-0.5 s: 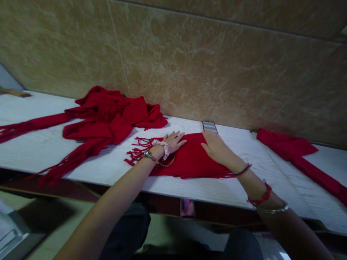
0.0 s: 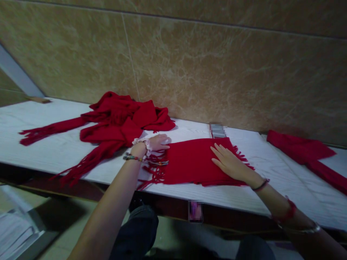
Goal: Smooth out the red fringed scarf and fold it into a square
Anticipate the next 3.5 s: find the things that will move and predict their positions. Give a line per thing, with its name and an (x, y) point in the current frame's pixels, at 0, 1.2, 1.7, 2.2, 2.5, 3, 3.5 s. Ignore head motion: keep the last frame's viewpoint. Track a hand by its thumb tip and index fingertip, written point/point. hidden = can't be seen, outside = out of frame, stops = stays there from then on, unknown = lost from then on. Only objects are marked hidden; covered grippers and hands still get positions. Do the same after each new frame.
red fringed scarf: (195, 162) (213, 164) stops
left hand: (169, 147)/(169, 141) (164, 127)/(162, 128) (170, 150)/(172, 151) (172, 152)/(174, 153) (176, 153)/(179, 157) (166, 139)/(168, 142) (164, 140)/(170, 143)
right hand: (213, 160)/(211, 148) (199, 152)/(194, 143) (198, 152)/(194, 146) (198, 152)/(195, 146) (200, 150)/(194, 146) (198, 155)/(194, 151) (201, 154)/(196, 150)

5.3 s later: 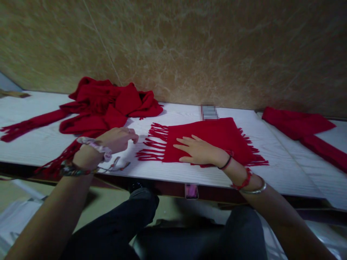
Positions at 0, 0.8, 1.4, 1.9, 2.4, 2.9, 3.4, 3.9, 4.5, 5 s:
red fringed scarf: (204, 142) (205, 142) (205, 142) (205, 142) (217, 139) (218, 144) (218, 143) (220, 142) (216, 141) (216, 143)
left hand: (126, 139)/(136, 144) (167, 139)/(170, 127) (177, 131)/(177, 125) (175, 124)/(173, 123) unknown
right hand: (179, 160)/(174, 146) (177, 163)/(171, 161) (171, 161)/(170, 162) (170, 153)/(171, 156) (248, 141)/(245, 134) (217, 126)/(213, 117) (233, 135)/(224, 128) (246, 121)/(236, 120) (237, 149)/(226, 145) (244, 155)/(231, 150)

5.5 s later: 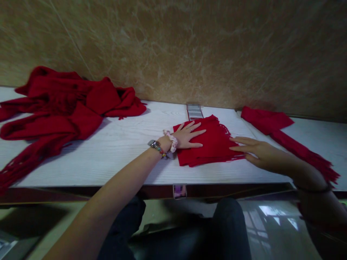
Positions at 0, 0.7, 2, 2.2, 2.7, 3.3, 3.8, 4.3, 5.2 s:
red fringed scarf: (204, 142) (204, 141) (211, 143) (210, 141) stops
left hand: (202, 147)/(205, 131) (185, 147)/(183, 124) (204, 144)/(200, 128) (203, 145)/(204, 131) (200, 150)/(211, 147) (205, 141)/(207, 129) (205, 136)/(206, 129) (213, 131)/(216, 124) (214, 134)/(216, 125)
right hand: (242, 148)/(226, 146) (204, 133)/(206, 123) (211, 119)/(209, 120) (211, 116)/(209, 117) (214, 119)/(212, 119) (217, 120)/(215, 116) (223, 135)/(218, 131) (224, 136)/(222, 136) (231, 158)/(222, 150)

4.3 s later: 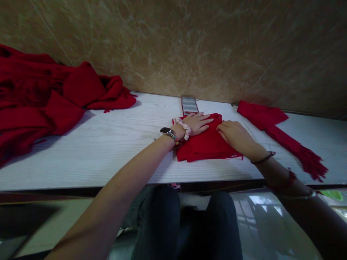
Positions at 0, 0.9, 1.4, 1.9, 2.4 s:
left hand: (208, 127)/(212, 120) (209, 130)/(211, 121) (209, 133)/(211, 124) (208, 132)/(210, 123) (209, 139)/(208, 123)
right hand: (220, 132)/(217, 133) (226, 155)/(217, 147) (228, 153)/(220, 150) (232, 152)/(222, 151) (220, 136)/(216, 129)

